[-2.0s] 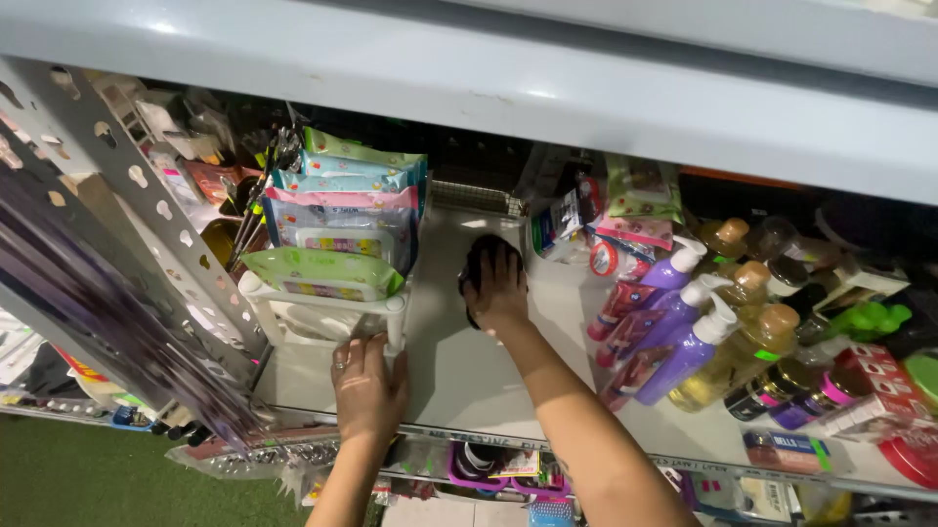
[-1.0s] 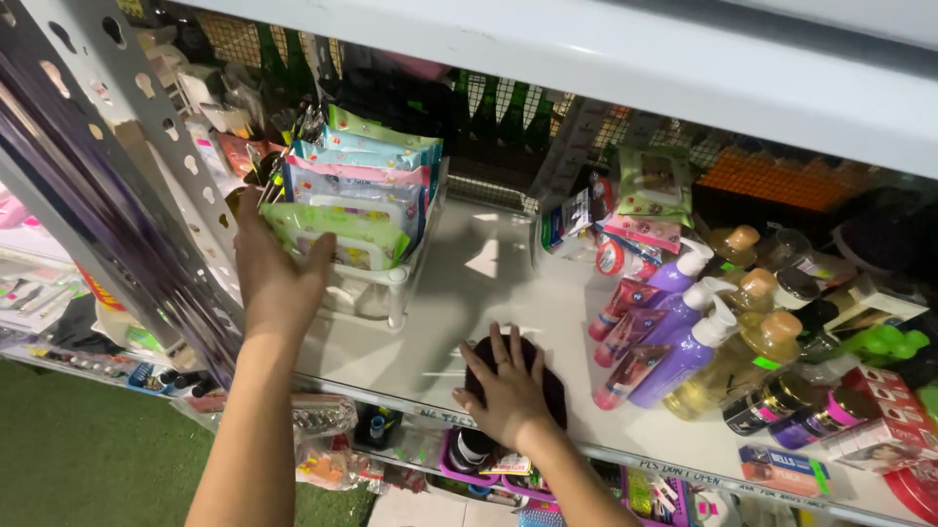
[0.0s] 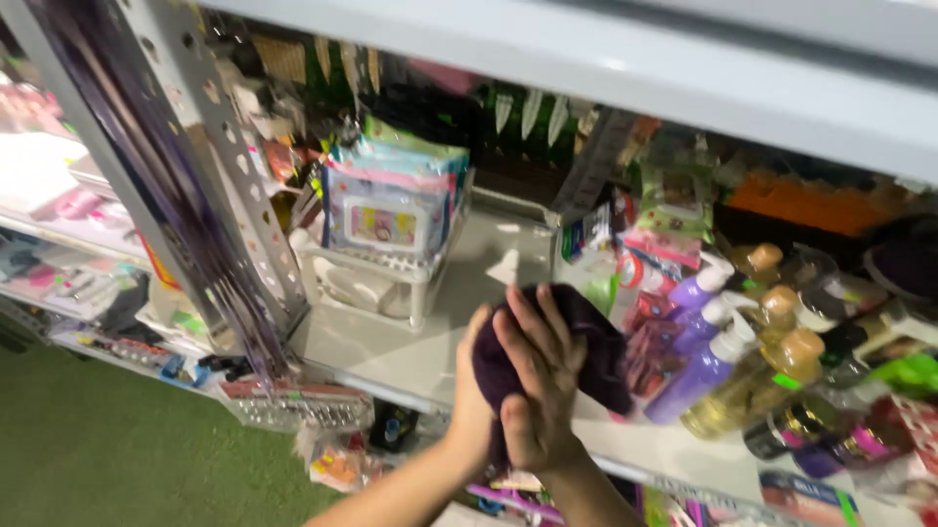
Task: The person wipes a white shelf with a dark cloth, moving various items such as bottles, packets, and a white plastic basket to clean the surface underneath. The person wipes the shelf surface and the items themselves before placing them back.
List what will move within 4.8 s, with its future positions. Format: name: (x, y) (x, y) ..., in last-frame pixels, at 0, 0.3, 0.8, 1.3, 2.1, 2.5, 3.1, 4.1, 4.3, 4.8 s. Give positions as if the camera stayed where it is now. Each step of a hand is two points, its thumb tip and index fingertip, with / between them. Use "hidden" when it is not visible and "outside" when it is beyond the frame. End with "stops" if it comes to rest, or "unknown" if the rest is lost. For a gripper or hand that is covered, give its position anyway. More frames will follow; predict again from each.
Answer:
dark purple cloth: (545, 351) (559, 313) (598, 364) (497, 400) (518, 408) (505, 410) (508, 404) (533, 378) (549, 347) (584, 320)
green wet wipes pack: (598, 293) (526, 374) (525, 366) (510, 312) (491, 359) (514, 261) (504, 251) (528, 239) stops
blue wet wipes pack: (385, 217) (385, 217) (385, 217) (385, 217) (385, 217) (385, 217) (385, 217) (402, 225) (414, 199) (540, 363)
left hand: (499, 350)/(489, 318) (522, 358)/(506, 381) (487, 318)/(478, 298) (482, 337)/(530, 334) (487, 333)/(489, 308) (520, 239)/(489, 221) (565, 212)/(532, 180) (370, 217)/(354, 209) (386, 202)/(364, 202) (527, 361)/(526, 367)
right hand: (512, 392)/(513, 304) (564, 322)/(558, 264) (575, 361)/(599, 330) (478, 445)/(473, 380) (521, 383)/(513, 363) (535, 389)/(532, 386) (540, 384)/(541, 375) (583, 345)/(524, 323) (626, 336)/(575, 281) (590, 332)/(596, 265)

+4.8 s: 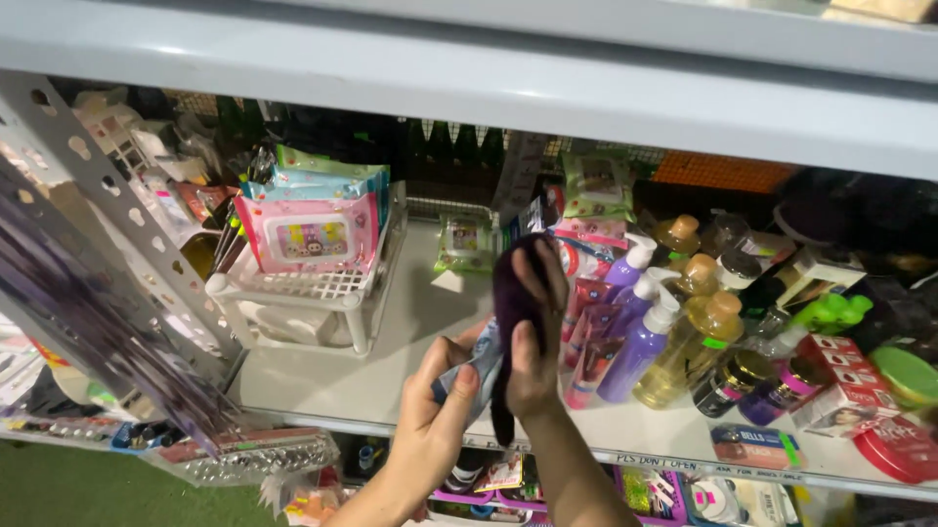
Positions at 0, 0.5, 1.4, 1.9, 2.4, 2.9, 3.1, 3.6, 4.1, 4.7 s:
dark purple cloth: (519, 315) (575, 372) (480, 400) (506, 396) (501, 376) (497, 380) (493, 382) (500, 381) (484, 321) (488, 303)
blue wet wipes pack: (472, 369) (506, 387) (466, 339) (480, 388) (481, 215) (460, 227) stops
pink wet wipes pack: (309, 234) (309, 234) (309, 234) (309, 234) (309, 234) (309, 234) (309, 234) (311, 237) (307, 197) (463, 370)
left hand: (472, 365)/(474, 371) (481, 362)/(469, 367) (458, 382)/(493, 357) (469, 338)/(484, 324) (495, 194)/(463, 198) (510, 197)/(488, 173) (447, 199)/(420, 162) (292, 237)/(221, 199) (307, 215)/(275, 208) (408, 342)/(470, 315)
right hand: (524, 326)/(523, 259) (561, 373)/(561, 339) (466, 433)/(460, 369) (510, 397)/(510, 353) (512, 379)/(506, 346) (505, 376)/(504, 346) (502, 371)/(502, 344) (528, 349)/(510, 341) (535, 319)/(507, 275) (498, 306)/(500, 242)

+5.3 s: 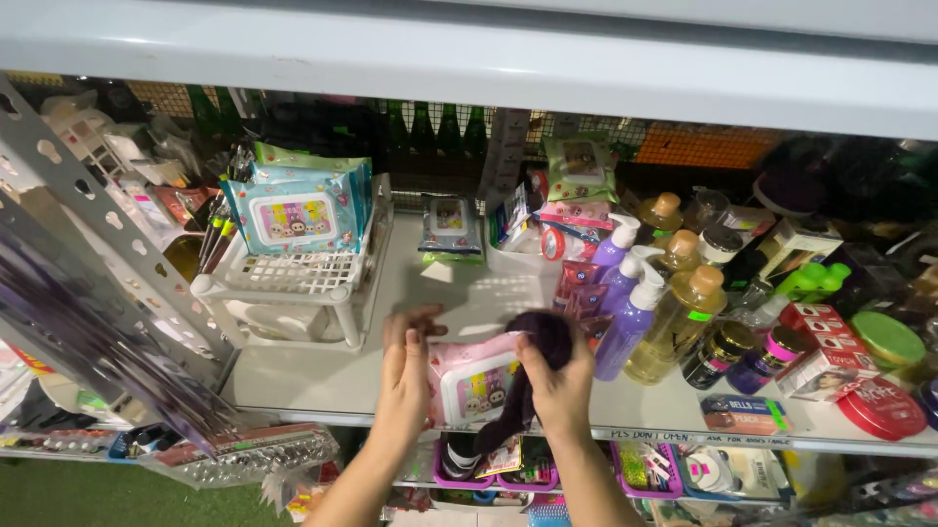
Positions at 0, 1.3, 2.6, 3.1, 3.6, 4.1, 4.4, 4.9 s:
dark purple cloth: (535, 359) (470, 370) (504, 369) (503, 368) (499, 371) (504, 371) (463, 336) (446, 312)
pink wet wipes pack: (478, 382) (458, 471) (462, 228) (466, 213) (444, 194) stops
teal wet wipes pack: (296, 215) (296, 215) (296, 215) (296, 215) (295, 217) (294, 235) (396, 291) (489, 279)
left hand: (419, 333)/(441, 318) (456, 371)/(478, 350) (474, 174)/(453, 169) (489, 189)/(451, 172) (269, 202)/(193, 183) (280, 217)/(256, 223) (345, 310)/(363, 302) (406, 350)/(436, 328)
right hand: (519, 341)/(528, 321) (448, 405)/(454, 340) (496, 384)/(510, 350) (497, 379)/(508, 347) (495, 375)/(505, 343) (519, 363)/(515, 331) (496, 370)/(484, 309) (448, 368)/(439, 308)

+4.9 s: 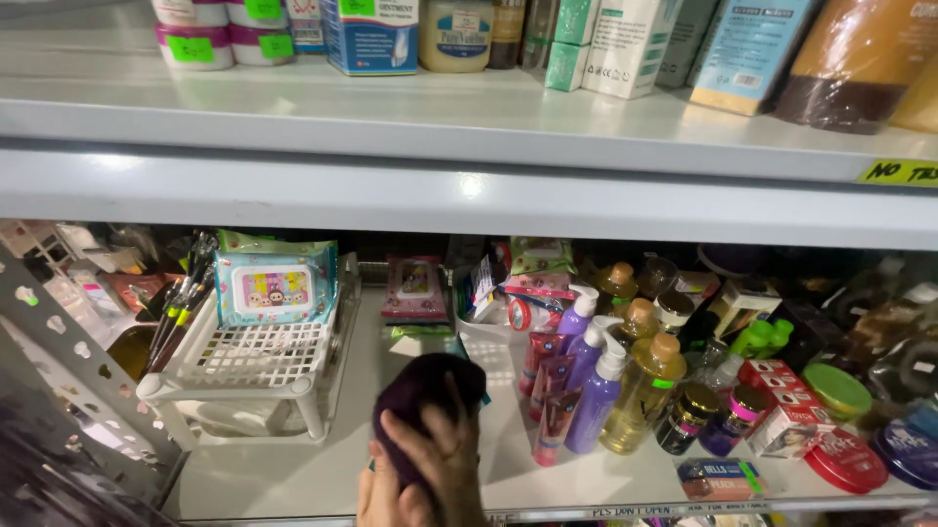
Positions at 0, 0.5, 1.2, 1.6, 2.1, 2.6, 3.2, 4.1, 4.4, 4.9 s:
dark purple cloth: (425, 403) (523, 436) (534, 479) (459, 448) (472, 466) (465, 458) (473, 469) (465, 433) (408, 456) (514, 500)
teal wet wipes pack: (466, 359) (464, 474) (396, 444) outside (423, 345) (429, 296) (415, 279) stops
teal wet wipes pack: (274, 287) (274, 287) (274, 287) (274, 287) (274, 287) (274, 287) (278, 295) (340, 344) (470, 369) (437, 471)
left hand: (384, 441)/(414, 414) (392, 428)/(460, 428) (359, 406)/(387, 380) (429, 472)/(462, 444) (444, 310)/(416, 282) (466, 254)/(416, 226) (332, 209)/(272, 193) (272, 327)/(293, 325) (384, 439)/(403, 417) (334, 410)/(407, 411)
right hand: (429, 463)/(418, 399) (528, 445)/(506, 394) (524, 504)/(547, 439) (445, 455)/(443, 392) (475, 451)/(479, 419) (461, 455)/(468, 419) (473, 447)/(474, 418) (487, 449)/(473, 388) (404, 473)/(396, 399) (524, 489)/(470, 410)

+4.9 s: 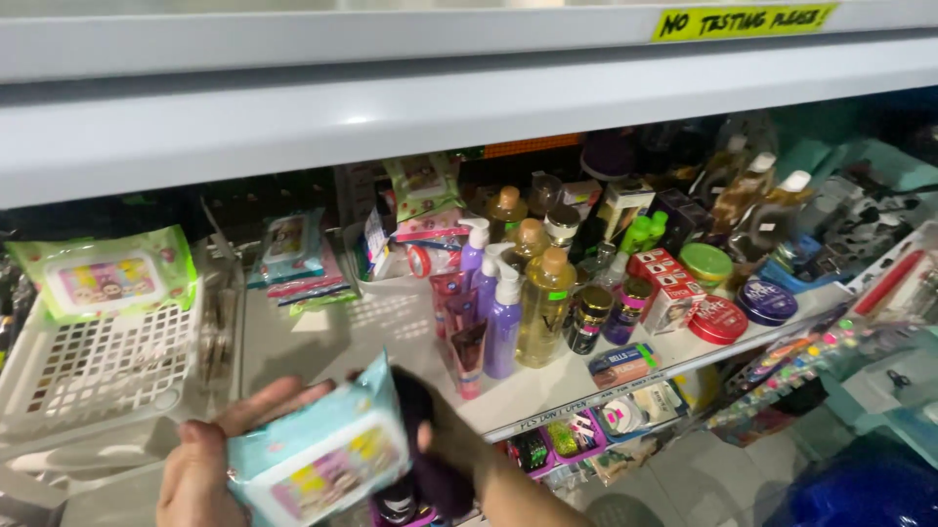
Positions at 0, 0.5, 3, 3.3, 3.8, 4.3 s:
dark purple cloth: (425, 446) (432, 417) (300, 436) (362, 424) (389, 446) (400, 448)
teal wet wipes pack: (322, 451) (330, 402) hidden (304, 406) (330, 417) (320, 344)
left hand: (191, 421)/(293, 393) (245, 420)/(260, 366) unknown
right hand: (428, 434)/(368, 372) (392, 421)/(427, 385) (296, 471)/(294, 427) (354, 450)/(366, 400) (376, 458)/(389, 412) (406, 438)/(418, 406)

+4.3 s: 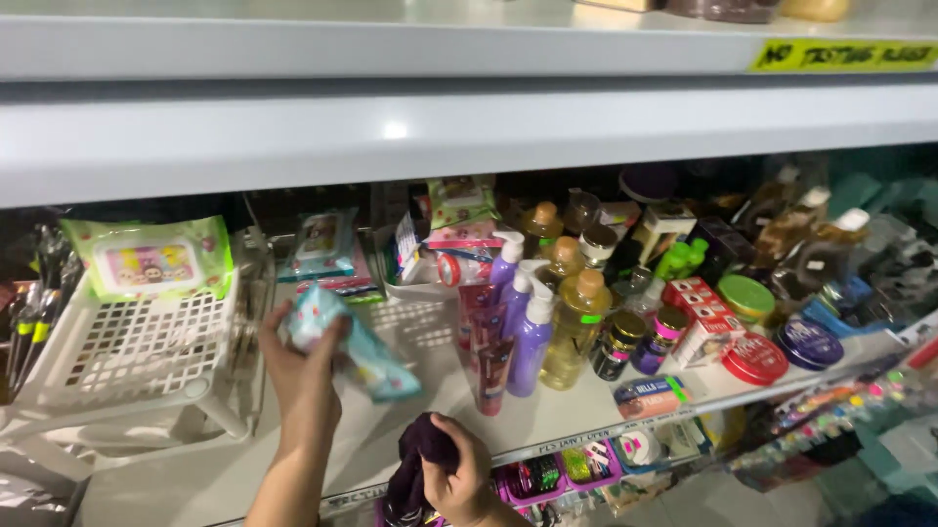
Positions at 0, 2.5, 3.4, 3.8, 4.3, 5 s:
dark purple cloth: (419, 457) (365, 402) (399, 448) (406, 454) (430, 448) (406, 421)
teal wet wipes pack: (352, 344) (327, 243) stops
green wet wipes pack: (151, 261) (311, 399) (369, 451) (345, 417) (347, 397) (332, 263)
left hand: (343, 323)/(288, 302) (308, 405)/(312, 371) (310, 458)/(347, 373) (251, 439)/(293, 342) (333, 409)/(328, 380) (314, 249)/(277, 236)
right hand: (425, 446)/(440, 416) (337, 474)/(366, 375) (391, 395)/(368, 359) (407, 416)/(378, 400) (436, 416)/(449, 392) (415, 398)/(414, 380)

